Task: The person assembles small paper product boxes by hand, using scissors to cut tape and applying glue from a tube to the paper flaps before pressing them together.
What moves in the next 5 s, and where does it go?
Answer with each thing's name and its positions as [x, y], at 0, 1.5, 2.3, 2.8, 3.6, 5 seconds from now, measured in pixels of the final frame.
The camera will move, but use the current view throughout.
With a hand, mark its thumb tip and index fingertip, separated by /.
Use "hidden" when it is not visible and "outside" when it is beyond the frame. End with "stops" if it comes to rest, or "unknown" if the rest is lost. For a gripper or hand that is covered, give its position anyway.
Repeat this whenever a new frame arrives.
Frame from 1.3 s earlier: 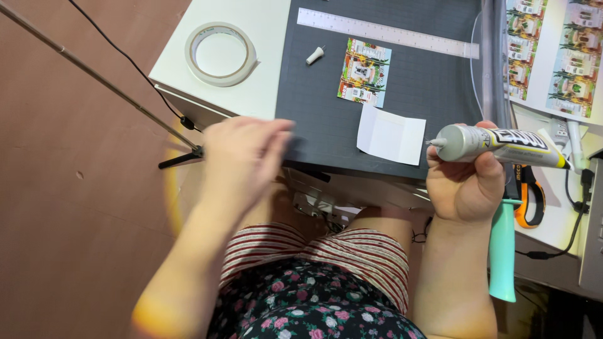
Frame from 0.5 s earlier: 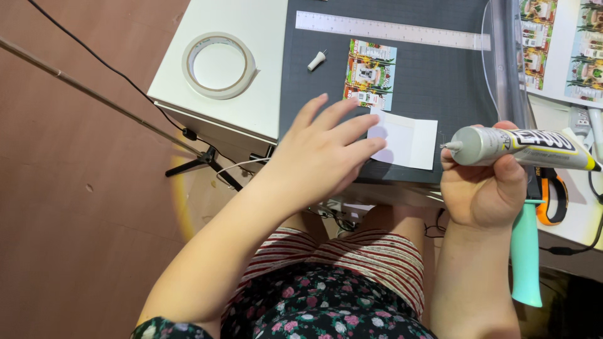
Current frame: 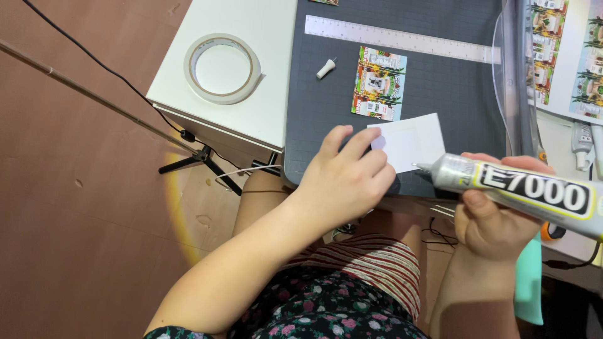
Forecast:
E7000 glue tube: [523, 188] [497, 187] [495, 188] [495, 188] [496, 187] [502, 180]
colorful printed paper wrapper with white back: [407, 143] [391, 149] stops
colorful printed paper wrapper: [379, 84] [351, 82] stops
left hand: [378, 160]/[376, 175] [377, 181]/[390, 150] stops
right hand: [479, 190]/[527, 167] [441, 194]/[480, 168] [442, 192]/[478, 171] [442, 191]/[476, 173] [443, 188]/[478, 172] [458, 180]/[502, 167]

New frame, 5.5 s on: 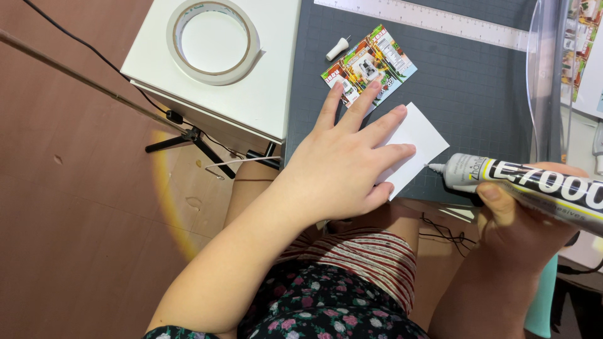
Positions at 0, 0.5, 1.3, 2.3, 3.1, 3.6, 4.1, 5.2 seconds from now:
E7000 glue tube: [535, 185] [539, 184] [530, 191] [539, 186] [546, 180] [567, 162] [546, 134] [516, 121]
colorful printed paper wrapper with white back: [408, 150] [409, 149] [409, 150] [409, 150] [412, 151] [419, 161] [414, 164] [404, 162]
left hand: [389, 187]/[409, 153] [389, 187]/[409, 153] [390, 186]/[409, 153] [390, 186]/[409, 153] [390, 186]/[410, 149] [378, 178]/[414, 133] [380, 155]/[399, 123] [359, 184]/[375, 168]
right hand: [487, 178]/[538, 175] [493, 175]/[545, 174] [477, 188]/[527, 176] [484, 183]/[544, 171] [510, 179]/[561, 165] [580, 161]/[564, 137] [547, 139]/[545, 111] [441, 172]/[431, 161]

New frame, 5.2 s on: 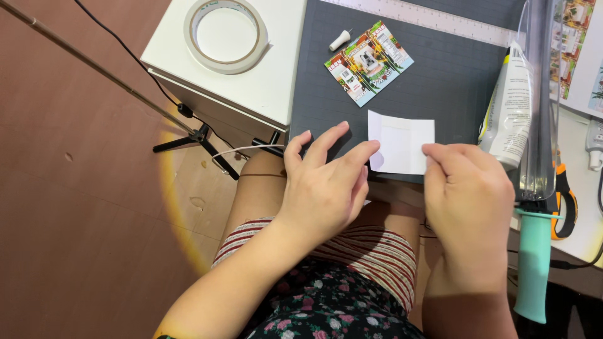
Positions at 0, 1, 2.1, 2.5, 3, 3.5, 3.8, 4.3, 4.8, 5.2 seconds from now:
left hand: [359, 165]/[373, 147] [363, 158]/[393, 133] [379, 126]/[390, 111] [366, 172]/[377, 158] [362, 165]/[374, 152] [363, 168]/[374, 153] [365, 170]/[375, 160] [371, 173]/[375, 159] [374, 185]/[382, 162] [366, 189]/[375, 161]
right hand: [437, 156]/[427, 147] [442, 172]/[415, 154] [399, 182]/[397, 175] [405, 153]/[401, 151] [401, 148]/[389, 147] [397, 147]/[387, 145] [398, 145]/[386, 145] [407, 172]/[405, 163] [395, 174]/[392, 158] [395, 173]/[390, 158]

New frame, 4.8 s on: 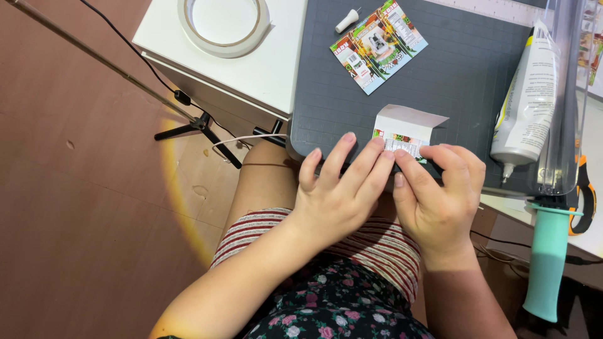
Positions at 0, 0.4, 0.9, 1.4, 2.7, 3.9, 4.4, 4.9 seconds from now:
E7000 glue tube: [528, 98] [528, 98] [528, 98] [528, 98] [524, 95] [512, 122] [504, 120] [499, 121]
colorful printed paper wrapper with white back: [405, 134] [404, 134] [405, 133] [406, 134] [418, 136] stops
left hand: [380, 181]/[389, 156] [371, 185]/[381, 156] [357, 166]/[374, 148] [367, 183]/[378, 154] [398, 146]/[390, 127] [396, 150]/[389, 118] [395, 151]/[384, 124] [395, 152]/[384, 123]
right hand: [402, 169]/[399, 152] [402, 168]/[397, 152] [401, 168]/[396, 153] [397, 172]/[401, 151] [523, 92]/[563, 71] [496, 128]/[522, 111] [484, 121]/[517, 102] [485, 122]/[509, 103]

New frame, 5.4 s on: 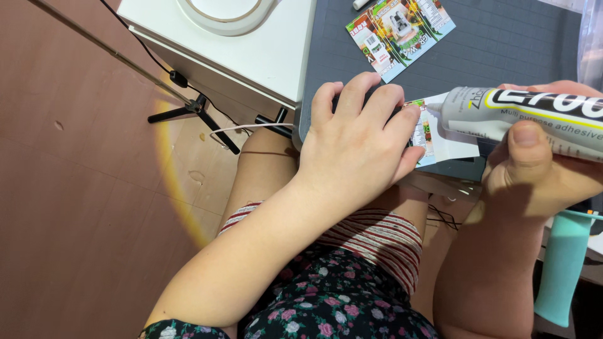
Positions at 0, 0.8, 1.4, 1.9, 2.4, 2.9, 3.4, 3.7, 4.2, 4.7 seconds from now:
E7000 glue tube: [539, 120] [539, 128] [542, 139] [541, 146] [546, 157] [550, 165] [549, 164] [549, 164] [547, 152] [544, 132]
right hand: [523, 118]/[552, 98] [534, 127]/[559, 114] [540, 140]/[578, 124] [545, 149]/[569, 134] [552, 159]/[577, 152] [553, 169]/[556, 177] [552, 165]/[550, 169] [551, 166]/[554, 170] [551, 151]/[576, 141] [532, 129]/[562, 118]

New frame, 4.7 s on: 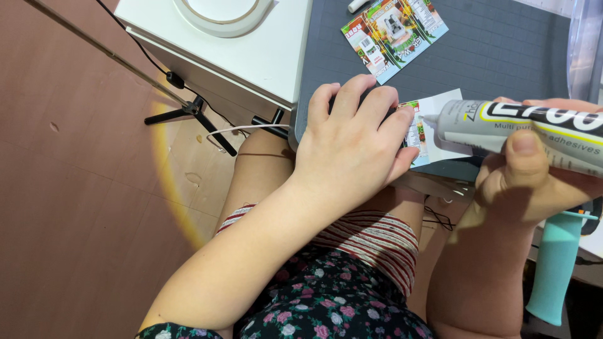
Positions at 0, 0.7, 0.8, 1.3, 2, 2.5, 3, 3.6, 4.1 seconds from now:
E7000 glue tube: [535, 133] [534, 125] [549, 123] [571, 123] [545, 97] stops
colorful printed paper wrapper with white back: [432, 130] [433, 130] [434, 129] [433, 129] [432, 132] [427, 132] [421, 133] stops
right hand: [524, 130]/[553, 120] [525, 120]/[561, 106] [558, 126]/[578, 107] outside/[583, 86] [499, 123]/[515, 92] [460, 128]/[471, 104] [436, 134]/[431, 110] stops

